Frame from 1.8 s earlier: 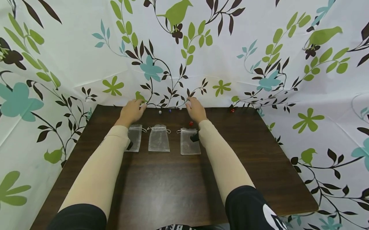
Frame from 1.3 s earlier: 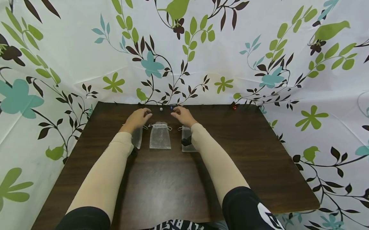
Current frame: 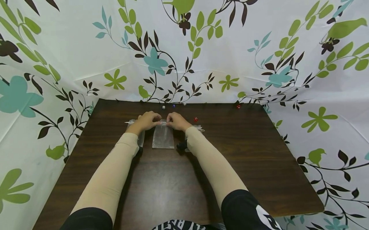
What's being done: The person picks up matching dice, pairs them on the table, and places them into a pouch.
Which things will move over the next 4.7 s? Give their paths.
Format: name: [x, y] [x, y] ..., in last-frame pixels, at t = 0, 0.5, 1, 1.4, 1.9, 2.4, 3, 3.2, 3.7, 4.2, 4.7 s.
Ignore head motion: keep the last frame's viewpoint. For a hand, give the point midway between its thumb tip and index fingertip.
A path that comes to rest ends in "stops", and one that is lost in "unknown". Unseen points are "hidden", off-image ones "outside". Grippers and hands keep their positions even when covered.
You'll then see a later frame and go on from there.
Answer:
sheer white drawstring pouch: [163, 135] [166, 131] [167, 127] [168, 121] [166, 123] [166, 120] [165, 130] [165, 131] [165, 133] stops
left hand: [159, 121] [159, 119] [159, 115] [159, 112] [158, 120] [157, 117] [157, 130] stops
right hand: [164, 124] [165, 117] [165, 114] [168, 113] [168, 120] [168, 120] [168, 132] stops

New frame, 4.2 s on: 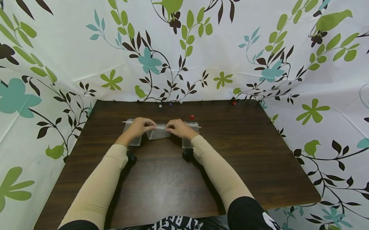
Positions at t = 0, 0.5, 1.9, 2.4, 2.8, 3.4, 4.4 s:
right hand: [162, 131] [163, 131] [164, 125] [174, 119] [181, 116] [193, 112] [213, 105]

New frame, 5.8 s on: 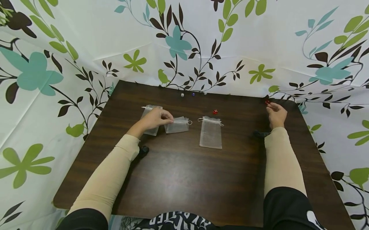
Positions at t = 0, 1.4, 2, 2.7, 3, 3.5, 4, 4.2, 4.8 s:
red die: [267, 103] [266, 102] hidden hidden hidden [264, 102] [263, 102] [263, 102] [259, 103]
right hand: [270, 105] [272, 100] [270, 100] [270, 100] [269, 100] [266, 100] [265, 101] [264, 101] [259, 102]

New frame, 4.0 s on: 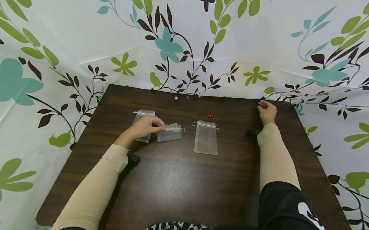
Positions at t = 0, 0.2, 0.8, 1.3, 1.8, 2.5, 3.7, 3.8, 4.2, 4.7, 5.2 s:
red die: [259, 104] [258, 104] [254, 106] [251, 105] [247, 106] [240, 108] [230, 112] [229, 113] [223, 114] [219, 117] [219, 117]
right hand: [261, 103] [260, 103] [255, 104] [251, 104] [247, 105] [240, 107] [229, 112] [228, 112] [222, 114] [217, 117] [216, 117]

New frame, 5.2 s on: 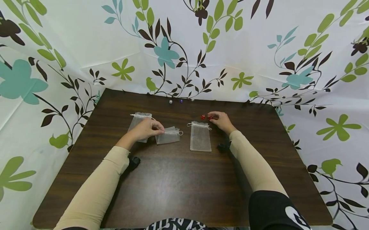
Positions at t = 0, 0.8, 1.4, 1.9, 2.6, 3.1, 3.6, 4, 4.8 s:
red die: [203, 117] [203, 117] [203, 117] [203, 117] [208, 119] [213, 119] stops
right hand: [208, 118] [207, 117] [202, 115] [201, 116] [202, 114] [211, 112] [214, 116] [213, 117] [211, 118]

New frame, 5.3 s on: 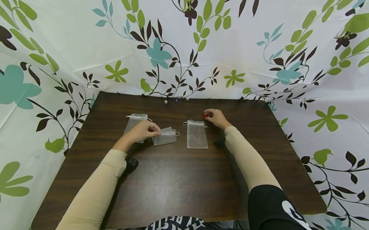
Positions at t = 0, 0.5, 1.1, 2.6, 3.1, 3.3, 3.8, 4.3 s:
red die: [206, 116] [205, 115] [205, 111] [181, 111] [174, 116] [173, 117] [179, 121] [184, 124]
right hand: [204, 115] [202, 116] [202, 111] [177, 111] [169, 117] [168, 119] [167, 120] [179, 113]

